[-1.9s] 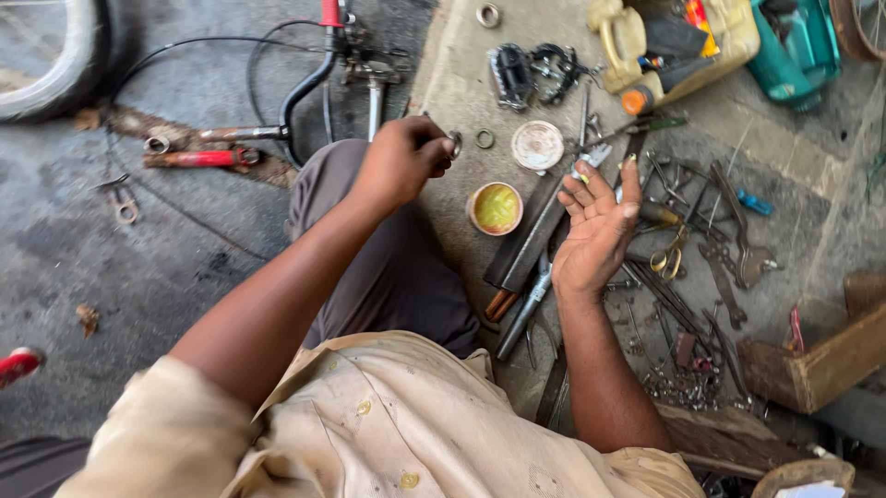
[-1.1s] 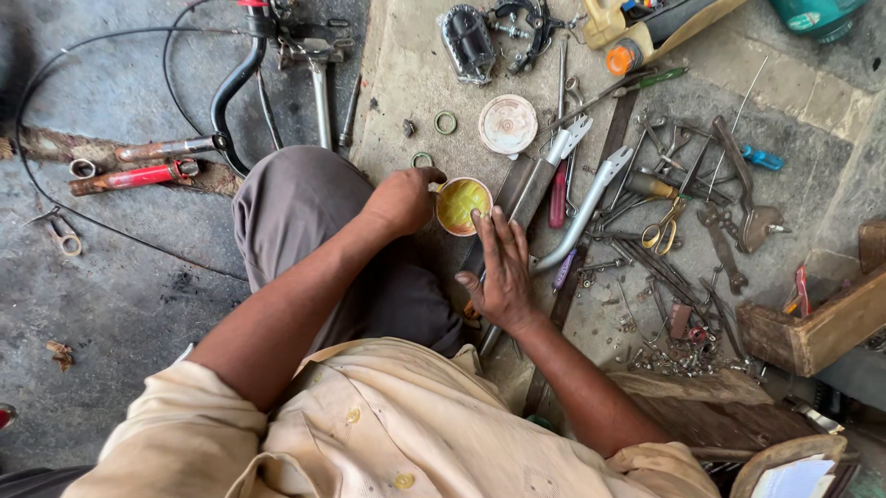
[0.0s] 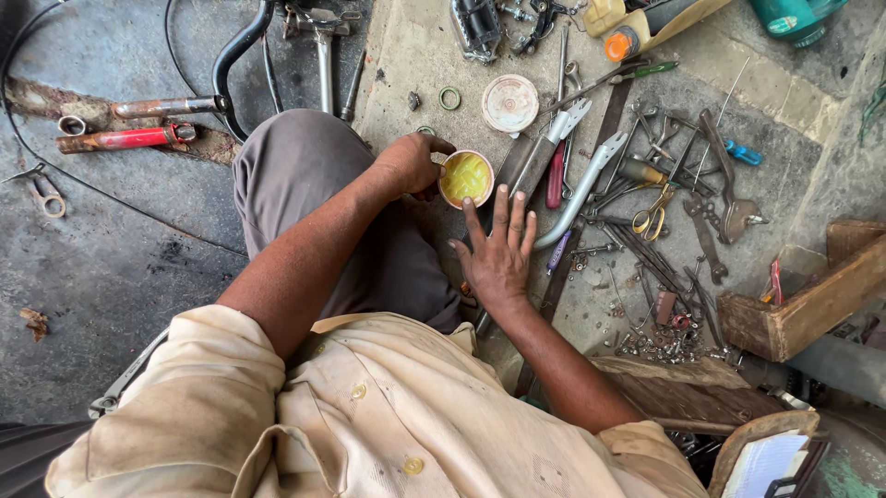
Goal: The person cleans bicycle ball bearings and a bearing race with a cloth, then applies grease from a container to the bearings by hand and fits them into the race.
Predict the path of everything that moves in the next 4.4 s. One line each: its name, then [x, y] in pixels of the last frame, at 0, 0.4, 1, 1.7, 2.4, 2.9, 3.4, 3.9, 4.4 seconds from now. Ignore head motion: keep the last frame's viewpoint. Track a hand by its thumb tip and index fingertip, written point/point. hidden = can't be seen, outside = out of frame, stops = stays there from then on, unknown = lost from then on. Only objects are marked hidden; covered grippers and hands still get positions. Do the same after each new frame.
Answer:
bunch of small steel ball bearings: [414, 100] [414, 100] [414, 100] [414, 100] [414, 100] [414, 100] [414, 100] [414, 100] [365, 150]
dirty teal and beige cloth: hidden hidden hidden [542, 403] [546, 359] [551, 314] [277, 257] [469, 289] [568, 387]
left hand: [443, 172]/[454, 152] [445, 171]/[454, 153] [443, 173]/[453, 155] [232, 143]/[231, 120] [218, 289]/[212, 270] [268, 236]/[280, 197] [274, 199]/[298, 194] [390, 252]/[401, 214] [435, 103]/[439, 91]
right hand: [453, 244]/[469, 197] [454, 242]/[474, 211] [449, 246]/[467, 198] [550, 237]/[560, 213] [500, 385]/[500, 371] [577, 300]/[566, 286] [318, 301]/[306, 283] [499, 302]/[493, 281] [509, 288]/[518, 257]

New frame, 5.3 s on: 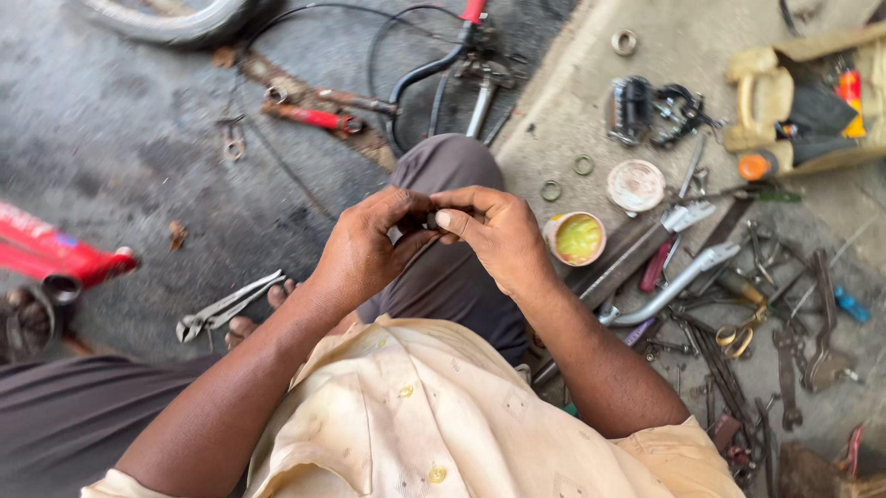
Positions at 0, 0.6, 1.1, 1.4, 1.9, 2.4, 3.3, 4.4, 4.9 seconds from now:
bunch of small steel ball bearings: [431, 220] [323, 251] [312, 250] [311, 251] [294, 241] [283, 239] [301, 223] [368, 204] [363, 206]
left hand: [433, 236]/[429, 210] [336, 265]/[322, 244] [328, 260]/[308, 252] [328, 257]/[310, 248] [310, 251]/[293, 230] [305, 244]/[294, 221] [316, 231]/[309, 213] [333, 136]/[392, 119] [333, 135]/[381, 118]
right hand: [443, 215]/[436, 202] [343, 233]/[340, 230] [338, 239]/[335, 234] [342, 237]/[337, 232] [345, 214]/[337, 209] [312, 232]/[311, 226] [440, 151]/[432, 164] [417, 207]/[350, 163] [455, 198]/[391, 103]

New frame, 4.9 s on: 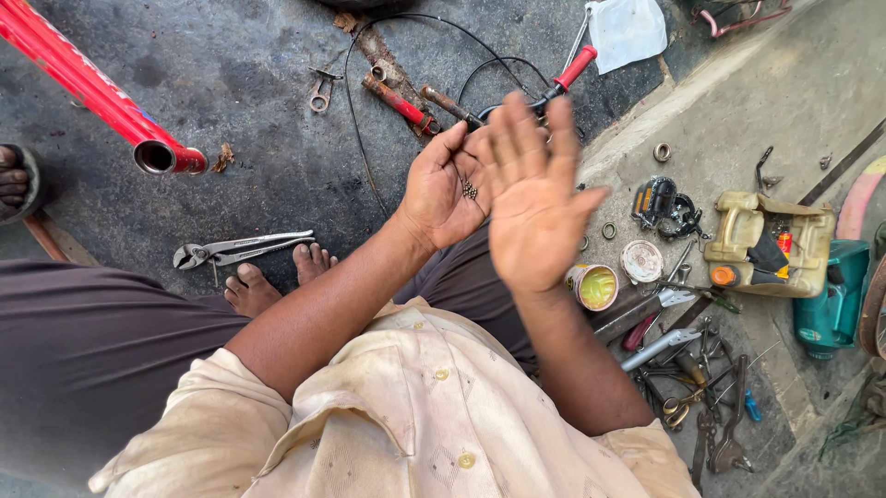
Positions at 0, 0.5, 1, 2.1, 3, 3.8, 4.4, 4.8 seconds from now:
bunch of small steel ball bearings: [468, 190] hidden hidden hidden hidden [478, 209] [501, 233] [559, 240]
left hand: [459, 122]/[513, 122] [438, 111]/[524, 118] [439, 119]/[499, 123] [492, 166]/[514, 141] [472, 138]/[519, 139] [458, 126]/[544, 157] [410, 131]/[568, 126] [474, 188]/[591, 158]
right hand: [611, 194]/[560, 109] [457, 164]/[464, 75] [392, 194]/[409, 125] [424, 172]/[478, 112] [464, 224]/[489, 117] [666, 137]/[601, 89] [601, 223]/[536, 177] [568, 206]/[531, 161]

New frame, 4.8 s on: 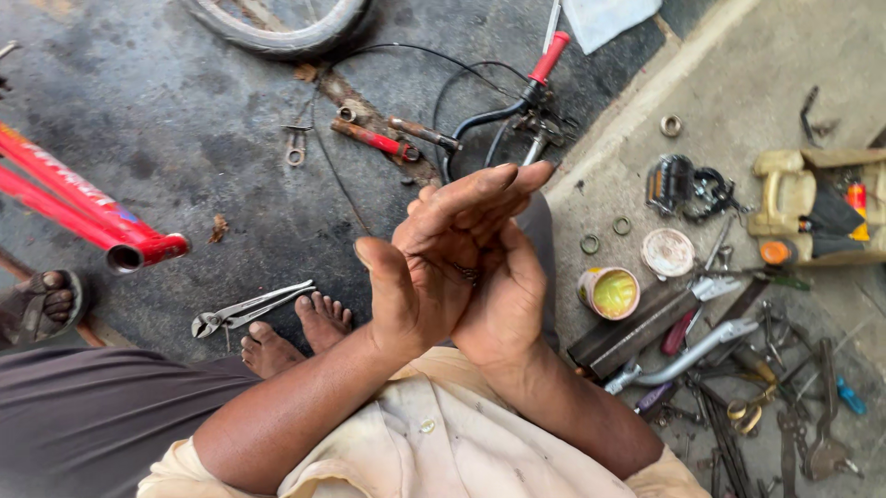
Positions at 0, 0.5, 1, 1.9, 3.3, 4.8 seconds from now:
metal bearing race ring: [590, 243] [590, 243] [590, 243] [558, 224] [304, 255] [304, 260]
bunch of small steel ball bearings: [469, 274] [531, 269] hidden hidden hidden hidden
left hand: [351, 248]/[507, 178] [395, 118]/[457, 90] [589, 235]/[596, 221] [550, 240]/[546, 208] [302, 252]/[312, 253] [302, 255]/[313, 258]
right hand: [515, 221]/[469, 183] [555, 236]/[533, 252] [585, 359]/[575, 357] [581, 240]/[563, 237] [329, 241]/[325, 233] [330, 247]/[327, 240]

